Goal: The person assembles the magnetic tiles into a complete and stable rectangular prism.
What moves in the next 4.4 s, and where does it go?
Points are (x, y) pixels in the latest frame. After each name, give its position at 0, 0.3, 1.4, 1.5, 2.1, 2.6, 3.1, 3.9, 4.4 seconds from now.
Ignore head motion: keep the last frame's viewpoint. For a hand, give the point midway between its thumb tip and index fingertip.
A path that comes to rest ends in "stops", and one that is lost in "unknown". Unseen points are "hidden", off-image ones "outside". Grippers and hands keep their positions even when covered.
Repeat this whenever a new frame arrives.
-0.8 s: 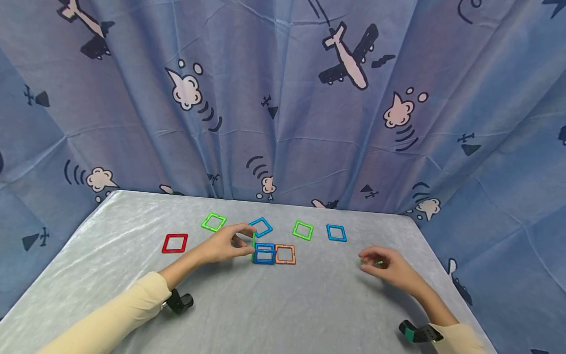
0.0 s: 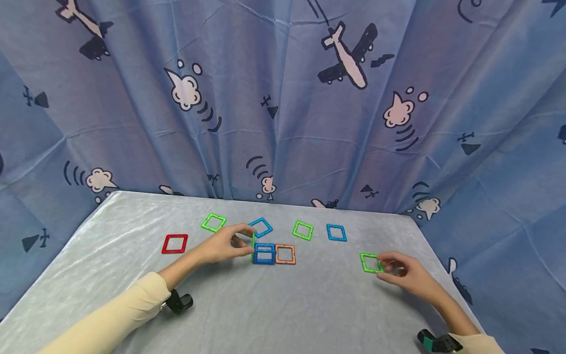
green square magnetic tile: (372, 263) (372, 263) (372, 263) (372, 263) (373, 264) (373, 263) (366, 250) (342, 251) (335, 253)
right hand: (386, 265) (388, 266) (382, 271) (382, 271) (382, 271) (383, 265) (377, 251) (358, 245) (348, 244)

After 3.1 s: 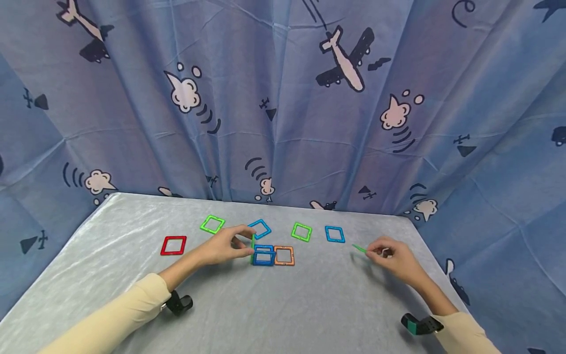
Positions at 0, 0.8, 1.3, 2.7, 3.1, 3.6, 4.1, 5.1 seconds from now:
green square magnetic tile: (364, 251) (340, 252) (333, 254) (301, 256) (292, 260) (288, 259) stops
right hand: (375, 252) (356, 246) (346, 245) (313, 249) (305, 252) (300, 255) (298, 253) (295, 253)

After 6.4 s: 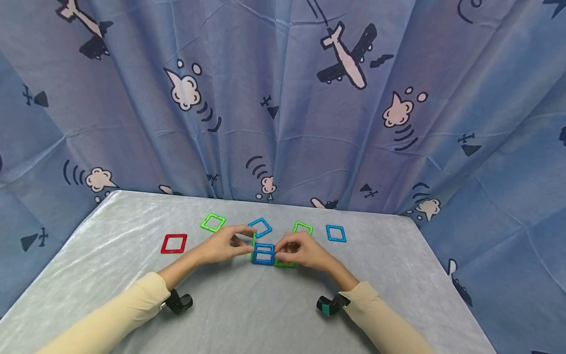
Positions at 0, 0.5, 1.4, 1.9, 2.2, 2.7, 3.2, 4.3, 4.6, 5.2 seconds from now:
green square magnetic tile: (286, 259) (285, 258) (285, 259) (285, 260) (285, 263) (283, 267) (279, 274) (263, 275) (260, 275) (255, 273)
blue, green and orange magnetic tile assembly: (271, 254) (271, 254) (271, 253) (271, 254) (272, 255) (272, 257) (273, 260) (274, 266) (272, 267) (269, 267)
left hand: (265, 240) (264, 240) (263, 243) (262, 243) (263, 245) (264, 246) (267, 245) (277, 243) (278, 243) (260, 255)
right hand: (285, 253) (286, 252) (300, 247) (300, 251) (303, 255) (307, 263) (308, 273) (298, 290) (293, 293) (303, 260)

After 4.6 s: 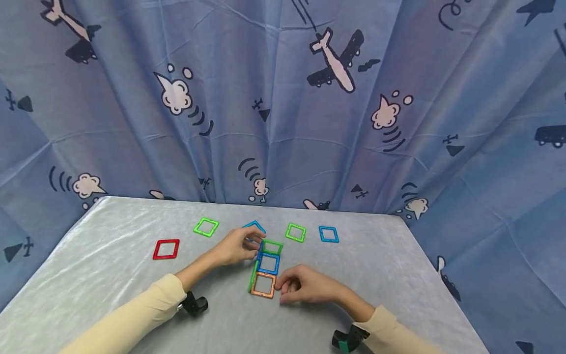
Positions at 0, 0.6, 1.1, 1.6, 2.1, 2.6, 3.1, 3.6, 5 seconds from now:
green square magnetic tile: (254, 277) (249, 276) (251, 272) (250, 263) (257, 254) stops
left hand: (271, 245) (254, 257) (261, 273) (256, 262) (261, 249) (263, 245) (237, 248) (208, 252) (175, 246)
right hand: (288, 294) (297, 261) (287, 250) (297, 258) (304, 272) stops

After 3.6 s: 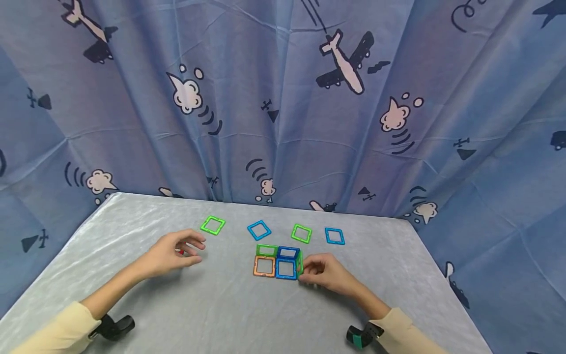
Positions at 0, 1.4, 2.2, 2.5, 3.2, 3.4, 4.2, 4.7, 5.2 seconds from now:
red square magnetic tile: (179, 250) (179, 250) (174, 245) (172, 244) (175, 241) (182, 242) (202, 249) (213, 253) (228, 263)
left hand: (214, 250) (183, 243) (182, 244) (182, 243) (185, 242) (192, 243) (212, 249) (223, 254) (237, 262)

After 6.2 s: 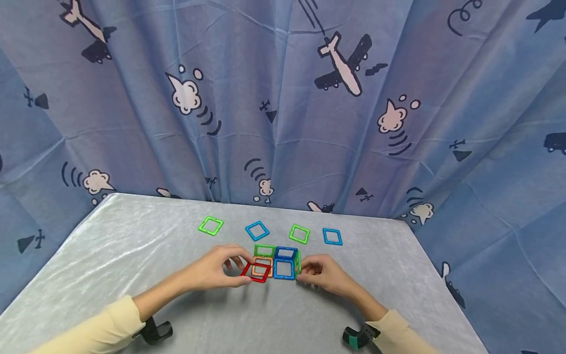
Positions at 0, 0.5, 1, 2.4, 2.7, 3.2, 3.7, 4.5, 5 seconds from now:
red square magnetic tile: (256, 272) (262, 275) (272, 282) (275, 271) (275, 272) (276, 275) (283, 273) (287, 276) (288, 275)
left hand: (263, 271) (268, 274) (280, 280) (284, 267) (285, 270) (289, 265) (292, 265) stops

